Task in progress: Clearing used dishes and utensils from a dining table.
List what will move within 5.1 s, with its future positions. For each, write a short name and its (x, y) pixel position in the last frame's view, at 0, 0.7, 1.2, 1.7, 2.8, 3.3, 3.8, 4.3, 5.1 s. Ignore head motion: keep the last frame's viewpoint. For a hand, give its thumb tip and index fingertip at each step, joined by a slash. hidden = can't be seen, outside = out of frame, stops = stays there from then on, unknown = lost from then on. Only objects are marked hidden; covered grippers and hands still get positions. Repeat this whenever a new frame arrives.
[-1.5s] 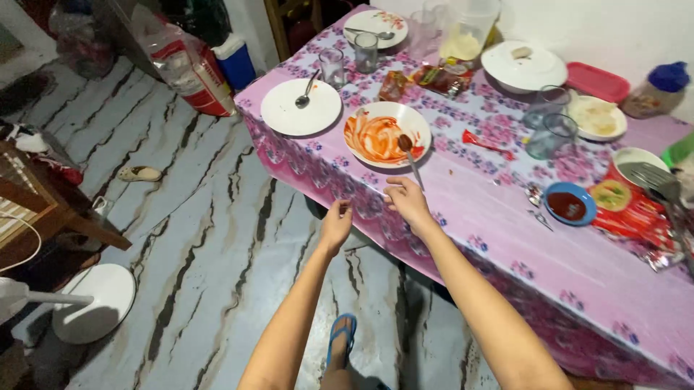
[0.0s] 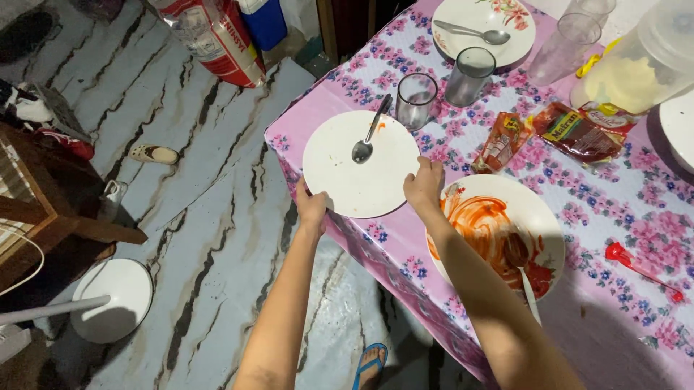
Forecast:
large white plate: (361, 164) (361, 159) (391, 177) (461, 250) outside outside outside hidden hidden
metal spoon: (370, 133) (374, 128) (410, 140) (492, 209) outside outside outside hidden hidden
left hand: (325, 195)/(308, 175) (319, 186)/(302, 162) (338, 206)/(323, 173) (392, 275)/(378, 228) outside outside outside outside unknown
right hand: (411, 173)/(420, 154) (419, 185)/(418, 168) (455, 211)/(462, 189) (536, 304)/(545, 281) outside outside outside unknown

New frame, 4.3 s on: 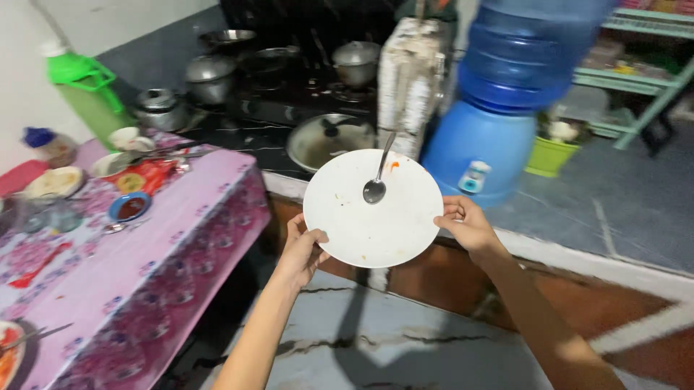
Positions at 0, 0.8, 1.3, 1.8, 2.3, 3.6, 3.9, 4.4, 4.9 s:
large white plate: (373, 208) (654, 242) outside outside outside outside outside outside outside
metal spoon: (381, 173) (654, 209) outside outside outside outside outside outside outside
left hand: (324, 238)/(310, 215) (551, 248)/(552, 223) (630, 221)/(643, 202) outside outside outside outside outside outside
right hand: (436, 220)/(438, 203) outside outside outside outside outside outside outside outside

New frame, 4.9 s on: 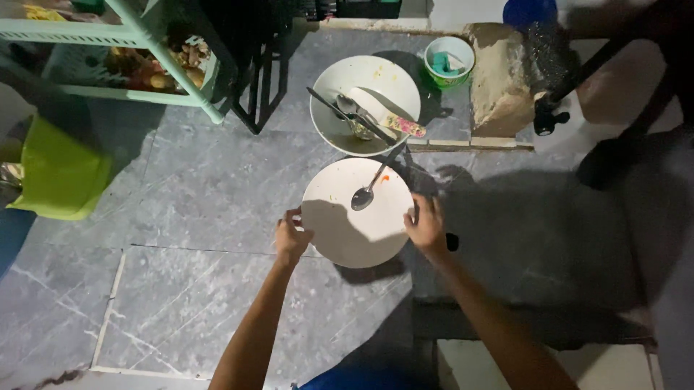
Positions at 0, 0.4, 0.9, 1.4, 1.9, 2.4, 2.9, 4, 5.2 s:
metal spoon: (371, 185) (372, 193) (380, 185) (365, 121) (362, 115) (348, 112) (348, 112) hidden hidden
left hand: (310, 233)/(299, 213) (312, 236)/(300, 208) (314, 235)/(305, 209) (315, 239)/(303, 208) (314, 235)/(302, 203) (285, 231)/(271, 212) (234, 257)/(214, 240) outside outside
right hand: (404, 213)/(413, 194) (387, 184)/(374, 175) (376, 192)/(374, 189) (376, 142)/(377, 129) (370, 149)/(371, 135) (336, 150)/(331, 138) (270, 185)/(253, 163) outside outside

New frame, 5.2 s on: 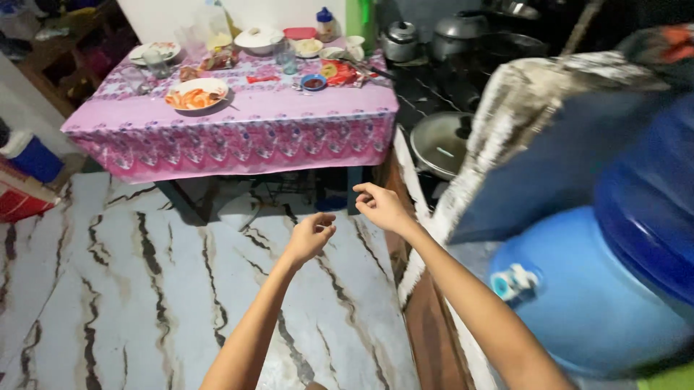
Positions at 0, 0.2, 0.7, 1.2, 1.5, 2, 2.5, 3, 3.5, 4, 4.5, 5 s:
sauce-smeared shallow bowl: (197, 94) (197, 94) (197, 94) (197, 94) (197, 94) (197, 94) (199, 106) (200, 111) (206, 97) (232, 76) (267, 74) (301, 98)
sauce-covered metal spoon: (223, 100) (223, 100) (223, 100) (223, 100) (223, 100) (223, 100) (227, 117) (228, 121) (235, 108) (261, 92) (295, 95) (329, 126)
left hand: (334, 227)/(332, 217) (298, 201)/(298, 194) (251, 150)/(254, 147) (239, 125)/(241, 124) (230, 121)/(231, 121) (185, 123)/(183, 122) (166, 126)/(169, 130) (158, 120)/(174, 122) (166, 103)/(182, 105) (191, 74)/(207, 79) (228, 63)/(241, 71) (266, 83)/(280, 90)
right hand: (357, 204)/(356, 188) (324, 183)/(322, 168) (270, 145)/(271, 133) (261, 113)/(262, 109) (257, 102)/(256, 100) (240, 96)/(242, 97) (233, 104)/(238, 107) (232, 111)/(235, 112) (237, 100)/(241, 99) (264, 85)/(268, 82) (299, 91)/(306, 86) (333, 121)/(342, 115)

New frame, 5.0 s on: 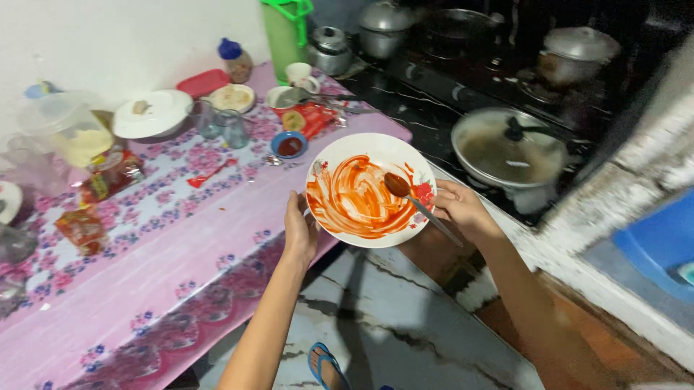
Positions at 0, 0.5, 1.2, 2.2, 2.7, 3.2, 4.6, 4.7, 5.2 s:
sauce-smeared shallow bowl: (371, 191) (492, 228) (660, 279) outside outside outside outside outside outside
sauce-covered metal spoon: (418, 205) (526, 256) (687, 336) outside outside outside outside outside outside
left hand: (293, 194)/(313, 192) (391, 202)/(411, 207) (526, 211)/(548, 224) outside outside outside outside outside outside
right hand: (432, 198)/(425, 183) (547, 254)/(537, 233) outside outside outside outside outside outside outside

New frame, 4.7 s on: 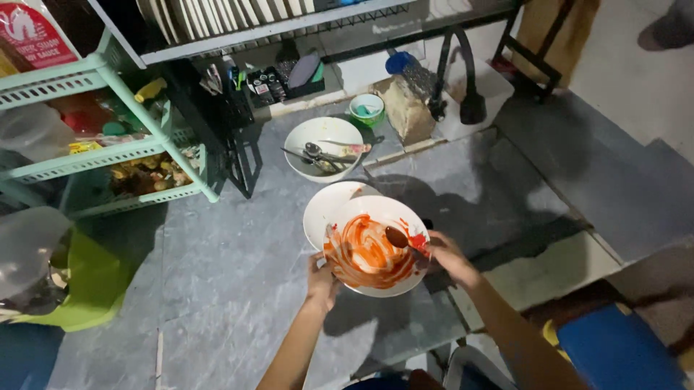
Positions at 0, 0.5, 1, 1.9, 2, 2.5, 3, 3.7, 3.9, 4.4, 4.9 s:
sauce-smeared shallow bowl: (377, 246) (374, 228) (370, 227) (379, 224) (380, 222) (361, 231) stops
sauce-covered metal spoon: (413, 249) (402, 236) (395, 239) (405, 236) (397, 228) (365, 175) (353, 174) (316, 165) stops
left hand: (334, 259)/(326, 254) (334, 252)/(325, 247) (329, 260)/(323, 252) (329, 236)/(319, 233) (330, 231)/(320, 228) (327, 225)/(318, 223) (328, 216)/(324, 217) (307, 208)/(305, 213) (285, 223)/(282, 233) (213, 305)/(213, 311) outside
right hand: (424, 244)/(419, 234) (412, 237)/(406, 219) (405, 236)/(402, 217) (420, 238)/(417, 230) (421, 225)/(417, 219) (379, 179)/(382, 174) (370, 186)/(367, 180) (343, 177)/(336, 172) (316, 178)/(311, 176) (227, 234)/(221, 235) (79, 378)/(71, 375)

